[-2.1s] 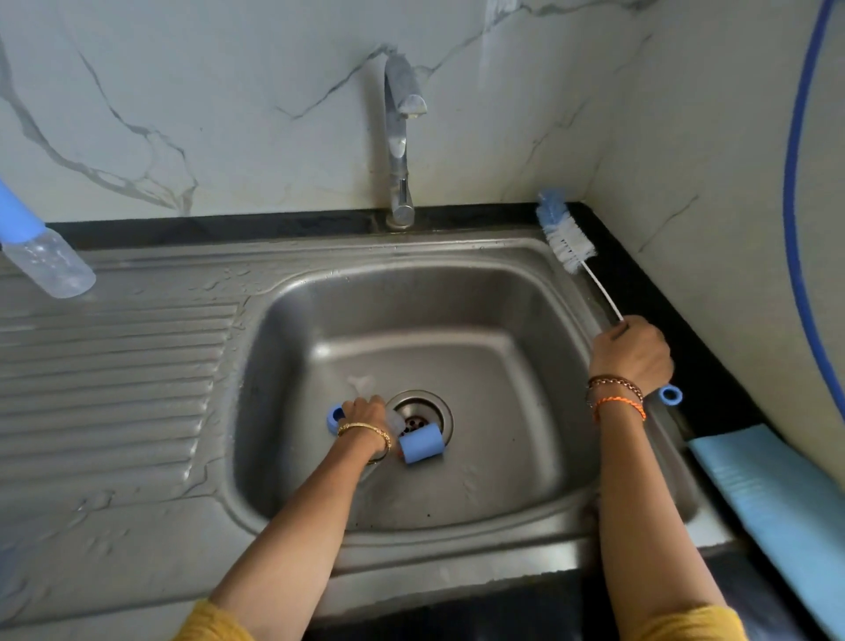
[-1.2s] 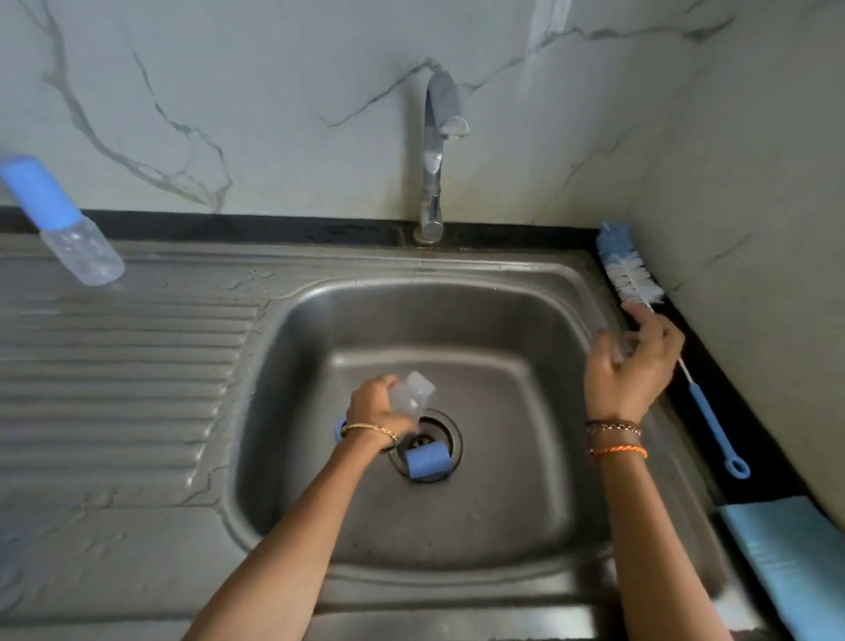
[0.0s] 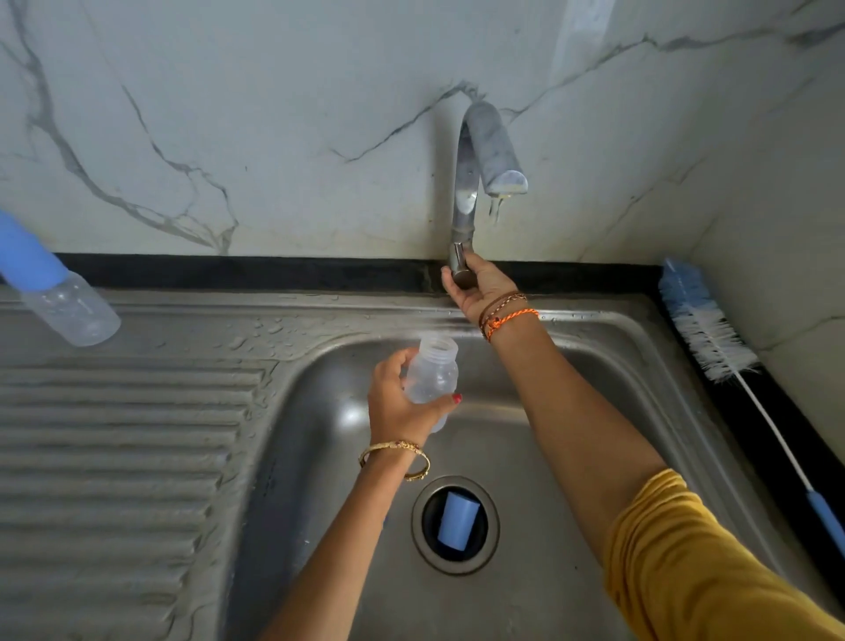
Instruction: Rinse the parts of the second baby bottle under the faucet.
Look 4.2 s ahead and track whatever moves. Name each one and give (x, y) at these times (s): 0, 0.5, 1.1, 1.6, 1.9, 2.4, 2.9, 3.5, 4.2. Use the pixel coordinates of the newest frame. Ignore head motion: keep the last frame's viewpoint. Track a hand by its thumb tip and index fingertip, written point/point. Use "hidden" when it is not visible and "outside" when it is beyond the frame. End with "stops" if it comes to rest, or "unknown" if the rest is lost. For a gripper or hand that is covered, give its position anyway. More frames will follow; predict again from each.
clear baby bottle body: (432, 379) (439, 385) (460, 380) (455, 357) (463, 370) (463, 349) (440, 351) (461, 370) (491, 332)
left hand: (460, 395)/(421, 352) (465, 406)/(433, 357) (473, 385)/(446, 355) (420, 347)/(450, 349) (428, 360)/(457, 381) (460, 350)/(454, 342) (437, 344)/(454, 357) (415, 373)/(438, 381) (503, 326)/(483, 295)
right hand: (453, 248)/(455, 258) (457, 252)/(455, 266) (457, 306)/(446, 321) (440, 327)/(461, 303) (462, 352)/(470, 325) (475, 300)/(460, 328) (411, 359)/(427, 315) (427, 347)/(471, 307) (478, 339)/(449, 342)

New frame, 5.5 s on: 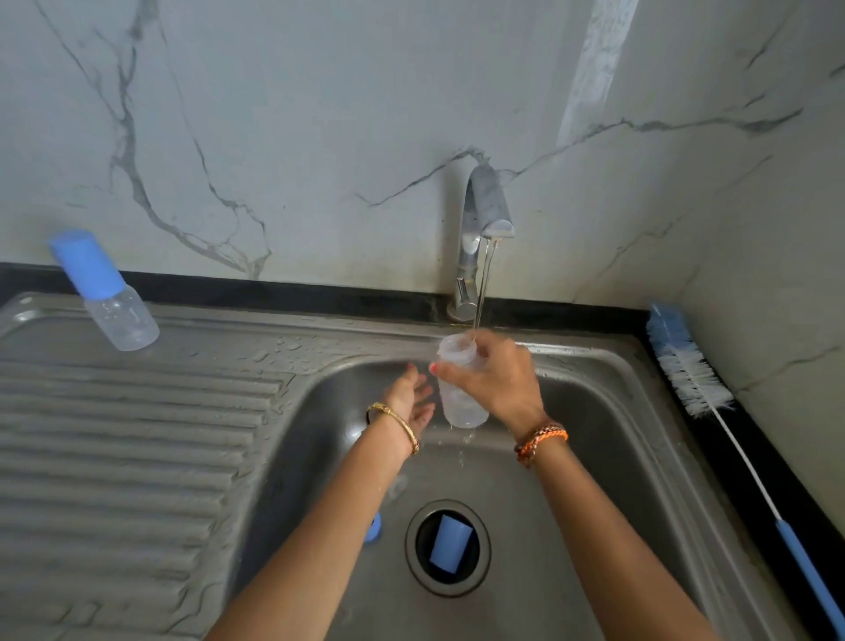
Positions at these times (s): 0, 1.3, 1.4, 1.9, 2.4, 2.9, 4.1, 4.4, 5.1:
clear baby bottle body: (461, 382) (446, 367) (444, 369) (482, 371) (446, 366) (453, 359) (453, 384) (445, 403) (432, 486)
left hand: (415, 363)/(432, 377) (405, 349)/(418, 356) (423, 345)/(419, 341) (492, 360)/(468, 328) (483, 402)/(479, 380) (455, 395)/(432, 351) (479, 401)/(450, 336) (463, 429)/(435, 360) (451, 499)/(426, 444)
right hand: (432, 358)/(460, 338) (474, 338)/(467, 360) (474, 351)/(460, 365) (493, 368)/(473, 372) (435, 353)/(423, 334) (478, 353)/(483, 328) (428, 431)/(459, 370) (420, 451)/(454, 383) (416, 537)/(432, 475)

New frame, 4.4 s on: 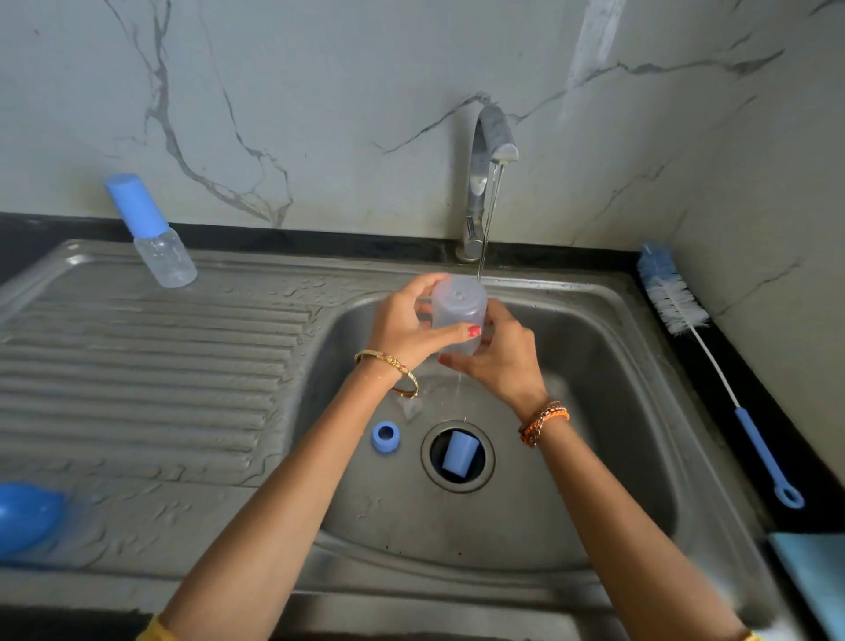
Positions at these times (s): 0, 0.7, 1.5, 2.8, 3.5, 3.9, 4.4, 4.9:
clear baby bottle body: (458, 313) (446, 391) (230, 322) outside outside outside outside hidden
left hand: (474, 330)/(450, 277) (464, 396)/(441, 356) (240, 343)/(212, 277) outside outside outside (373, 392)/(376, 379) (368, 421)/(365, 417)
right hand: (437, 355)/(465, 301) (433, 431)/(445, 387) (211, 376)/(248, 328) outside outside outside (409, 421)/(411, 402) (387, 448)/(388, 413)

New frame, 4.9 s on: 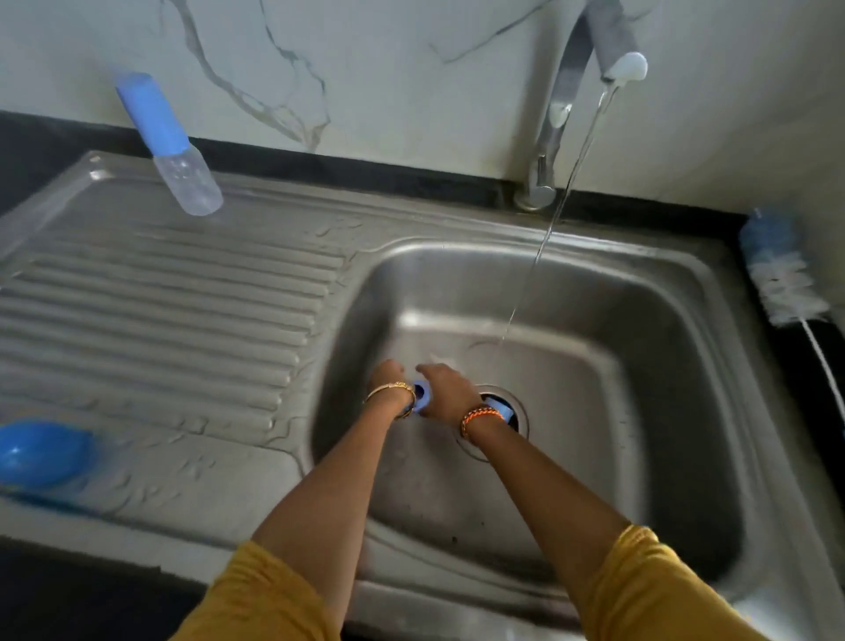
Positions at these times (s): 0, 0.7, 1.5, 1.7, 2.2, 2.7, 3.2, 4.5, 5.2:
blue bottle screw ring: (420, 395) (522, 297) (553, 269) (542, 258) (536, 245) (542, 237) (552, 257) (592, 239) (551, 230)
left hand: (398, 379)/(395, 373) (515, 297)/(519, 295) (533, 247)/(551, 276) (526, 252)/(541, 251) (519, 219)/(531, 250) (524, 232)/(547, 242) (541, 267)/(553, 224) (537, 272)/(548, 265) (500, 266)/(506, 245)
right hand: (416, 408)/(419, 371) (507, 310)/(512, 279) (549, 276)/(540, 278) (541, 250)/(531, 254) (539, 254)/(529, 254) (522, 223)/(513, 243) (533, 275)/(528, 254) (603, 224)/(591, 224) (560, 228)/(531, 222)

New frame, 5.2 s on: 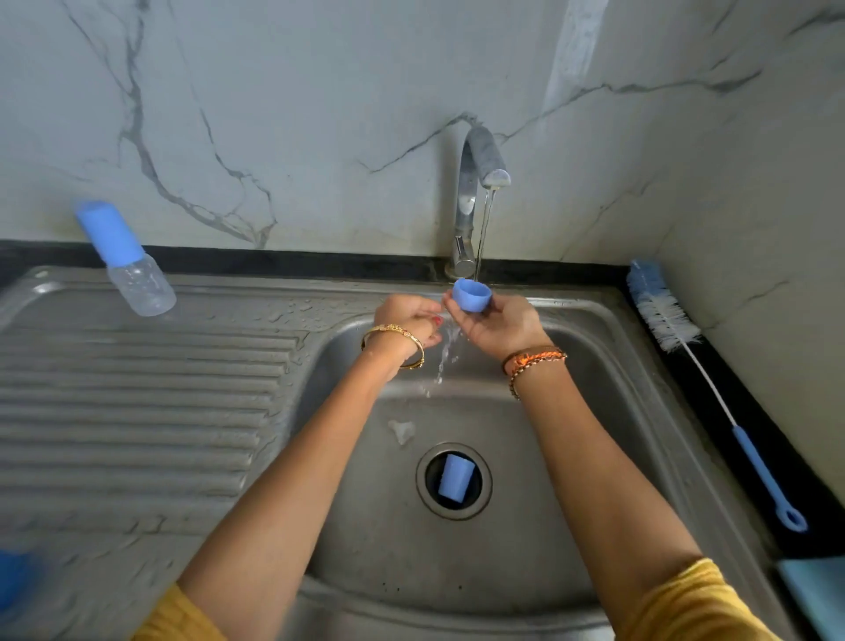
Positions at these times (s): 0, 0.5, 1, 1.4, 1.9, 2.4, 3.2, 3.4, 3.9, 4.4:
blue bottle screw ring: (471, 295) (460, 292) (482, 324) (483, 428) (276, 368) outside outside outside outside hidden
left hand: (436, 329)/(440, 311) (425, 320)/(435, 310) (457, 337)/(460, 327) (412, 391)/(423, 380) (241, 338)/(248, 353) outside outside outside (341, 428)/(342, 407) (369, 442)/(371, 426)
right hand: (480, 292)/(457, 289) (470, 285)/(453, 284) (459, 317)/(462, 303) (475, 419)/(467, 401) (268, 392)/(284, 335) outside outside outside (392, 425)/(391, 411) (397, 413)/(410, 414)

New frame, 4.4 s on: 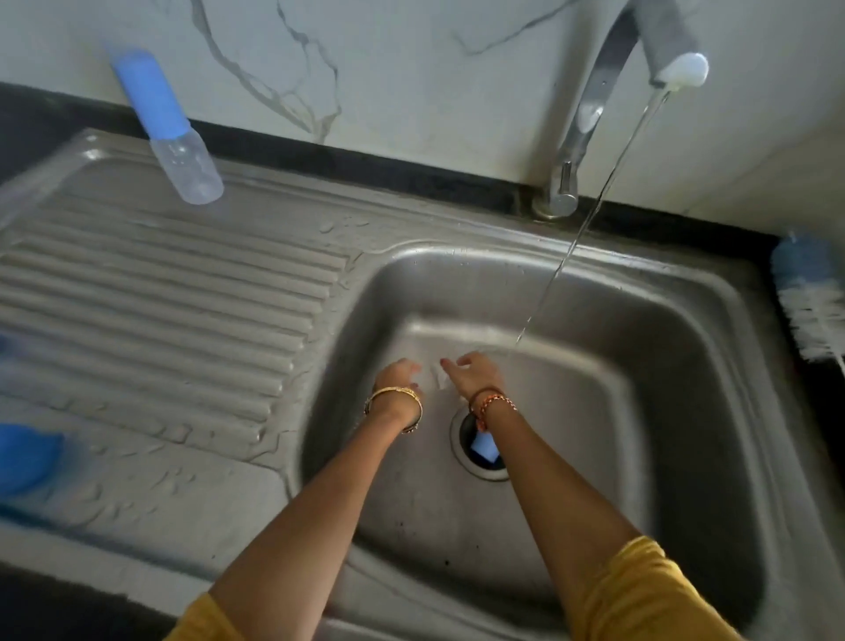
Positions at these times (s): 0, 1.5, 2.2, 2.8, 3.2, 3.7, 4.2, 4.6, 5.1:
clear silicone bottle nipple: (441, 377) (532, 291) (526, 304) (530, 291) (533, 281) (550, 290) (535, 325) (450, 317) (318, 303)
left hand: (409, 383)/(414, 366) (533, 277)/(544, 282) (523, 275)/(536, 301) (569, 266)/(545, 302) (517, 257)/(521, 249) (560, 285)/(551, 289) (501, 351)/(509, 349) (440, 399)/(443, 392) (226, 272)/(238, 266)
right hand: (443, 358)/(457, 360) (528, 289)/(521, 294) (525, 288)/(541, 295) (570, 270)/(553, 296) (535, 269)/(534, 258) (558, 270)/(545, 271) (523, 319)/(520, 296) (526, 395)/(517, 379) (283, 327)/(294, 300)

